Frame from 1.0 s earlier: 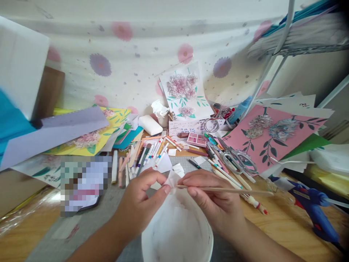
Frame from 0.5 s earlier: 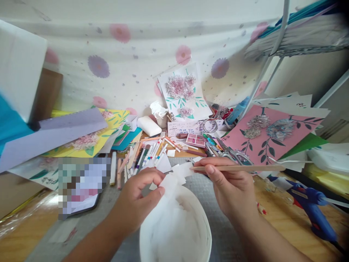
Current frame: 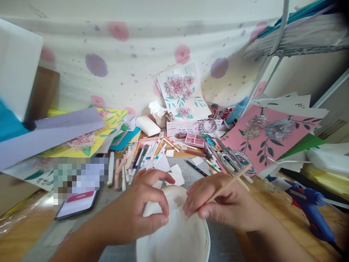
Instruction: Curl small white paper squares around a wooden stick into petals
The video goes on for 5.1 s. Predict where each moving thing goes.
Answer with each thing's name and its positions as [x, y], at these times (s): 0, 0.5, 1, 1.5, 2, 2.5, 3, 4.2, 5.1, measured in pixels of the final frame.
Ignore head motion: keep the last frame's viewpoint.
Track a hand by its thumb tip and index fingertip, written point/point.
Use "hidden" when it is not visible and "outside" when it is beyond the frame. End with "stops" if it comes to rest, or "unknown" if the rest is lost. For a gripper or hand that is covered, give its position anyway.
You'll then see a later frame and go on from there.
wooden stick: [221, 190] [191, 171] [190, 172] [202, 158] [202, 176] [210, 177] [212, 178] [213, 180] [217, 189]
small white paper square: hidden [175, 178] [171, 177] [176, 171] [171, 196] [173, 195] [173, 196] [174, 197] [171, 199]
left hand: [165, 214]/[168, 220] [154, 170]/[157, 176] [156, 170]/[159, 177] [158, 171]/[161, 175] [172, 196]/[175, 186] [168, 188]/[168, 192] [167, 189]/[168, 191] [168, 190]/[169, 191] [168, 191]/[168, 187]
right hand: [199, 210]/[190, 214] [178, 178]/[178, 183] [177, 179]/[176, 182] [187, 162]/[185, 165] [184, 185]/[180, 182] [191, 185]/[186, 182] [190, 187]/[185, 184] [189, 189]/[184, 187] [188, 195]/[182, 191]

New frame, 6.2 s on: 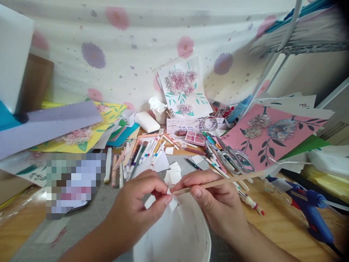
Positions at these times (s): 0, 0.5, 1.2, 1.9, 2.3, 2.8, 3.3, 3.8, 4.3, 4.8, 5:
wooden stick: [221, 183] [220, 184] [216, 180] [221, 186] [223, 178] [216, 179] [220, 175] [218, 185] [217, 185] [221, 183] [221, 182]
small white paper square: [172, 199] [172, 198] [172, 200] [171, 198] [171, 195] [167, 192] [164, 187] [152, 189] [168, 194] [167, 192] [166, 192]
thin white paper square: hidden hidden hidden hidden hidden hidden [173, 185] [179, 214] hidden hidden hidden
left hand: [165, 192]/[165, 204] [166, 192]/[167, 206] [167, 192]/[169, 202] [165, 191]/[171, 201] [162, 193]/[166, 201] [161, 186]/[159, 189] [161, 188]/[156, 194] [154, 187]/[145, 192] [166, 191]/[165, 190] [164, 189]/[157, 190] [164, 189]/[156, 190]
right hand: [192, 191]/[187, 184] [192, 191]/[187, 186] [195, 189]/[191, 182] [194, 194]/[191, 187] [197, 183]/[194, 178] [194, 187]/[189, 182] [193, 180]/[190, 179] [193, 207]/[185, 212] [194, 193]/[187, 189] stops

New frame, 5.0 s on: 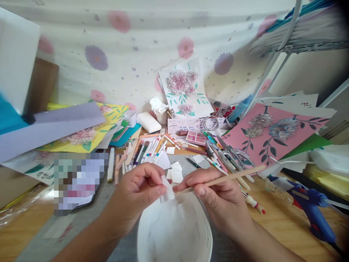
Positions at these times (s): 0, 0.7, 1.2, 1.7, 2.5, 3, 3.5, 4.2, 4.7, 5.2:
wooden stick: [220, 180] [220, 180] [218, 182] [219, 172] [229, 164] [211, 177] [211, 175] [217, 174] [233, 158] [215, 154]
small white paper square: [167, 189] [170, 188] [173, 194] [172, 191] [193, 187] [176, 200] [176, 200] [174, 193] [199, 183] [189, 172]
left hand: [165, 187]/[158, 188] [163, 187]/[165, 190] [164, 191]/[169, 195] [160, 185]/[162, 192] [157, 187]/[157, 195] [172, 200]/[173, 206] [170, 202]/[174, 208] [164, 193]/[164, 202] [155, 193]/[155, 198] [161, 184]/[161, 192]
right hand: [195, 189]/[188, 184] [194, 189]/[187, 188] [188, 189]/[182, 187] [196, 180]/[191, 179] [217, 169]/[214, 174] [191, 187]/[186, 188] [193, 184]/[187, 188] [193, 182]/[188, 183] [220, 162]/[216, 166] [199, 161]/[193, 167]

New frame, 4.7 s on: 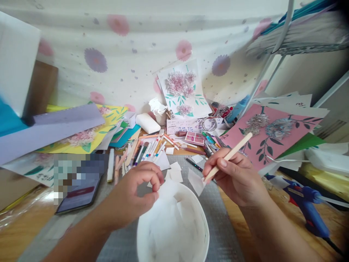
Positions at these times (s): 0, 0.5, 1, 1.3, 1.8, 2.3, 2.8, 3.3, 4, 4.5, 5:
wooden stick: [228, 157] [212, 154] [196, 162] [196, 159] [194, 162] [204, 160] [202, 165] [201, 166] [200, 167] [200, 170] [209, 162]
small white paper square: [196, 182] [188, 172] hidden hidden hidden hidden hidden hidden hidden hidden hidden
small white paper square: hidden hidden [171, 173] [172, 173] [172, 175] [173, 171] [170, 176] [168, 177] [166, 179] [166, 178] [170, 175]
left hand: [155, 192]/[155, 197] [160, 184]/[160, 191] [155, 169]/[156, 177] [157, 170]/[158, 176] [168, 175]/[169, 179] [165, 172]/[169, 176] [167, 178]/[167, 179] [167, 175]/[166, 180] [165, 177]/[165, 182] [166, 177]/[164, 184] [162, 171]/[163, 176]
right hand: [216, 161]/[213, 165] [197, 160]/[191, 166] [178, 169]/[177, 176] [183, 162]/[181, 170] [180, 166]/[178, 171] [189, 163]/[186, 165] [188, 168]/[184, 168] [186, 169]/[181, 169] [186, 168]/[181, 170] [182, 174]/[176, 174] [191, 162]/[187, 164]

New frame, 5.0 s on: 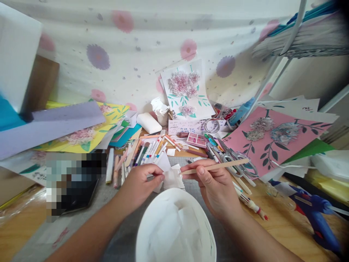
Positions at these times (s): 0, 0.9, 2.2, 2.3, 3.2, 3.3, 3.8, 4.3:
wooden stick: [215, 167] [219, 180] [224, 185] [224, 185] [220, 185] [220, 185] [219, 185] [220, 188]
small white paper square: [172, 178] [176, 195] [173, 195] [172, 195] [170, 195] stops
left hand: [164, 174]/[165, 179] [170, 192]/[167, 197] [162, 189]/[172, 197] [162, 190]/[172, 196] [163, 190]/[171, 197] [163, 190]/[172, 197] [162, 190]/[172, 197] [160, 191]/[168, 196]
right hand: [197, 167]/[192, 168] [199, 184]/[192, 181] [200, 193]/[191, 188] [200, 193]/[192, 188] [198, 192]/[189, 188] [197, 191]/[188, 188] [195, 192]/[187, 190] [194, 195]/[184, 191]

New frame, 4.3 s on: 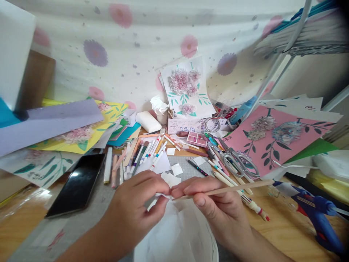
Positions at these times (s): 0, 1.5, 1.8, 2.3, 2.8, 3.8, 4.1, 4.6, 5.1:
wooden stick: [224, 191] [232, 201] [230, 196] [225, 189] [226, 191] [225, 192] [225, 194] [225, 190] [225, 191]
left hand: [159, 192]/[168, 198] [165, 189]/[168, 209] [168, 191]/[166, 209] [169, 192]/[167, 210] [168, 191]/[166, 211] [168, 189]/[166, 210] [168, 195]/[166, 208] [166, 196]/[168, 212] [167, 196]/[167, 212]

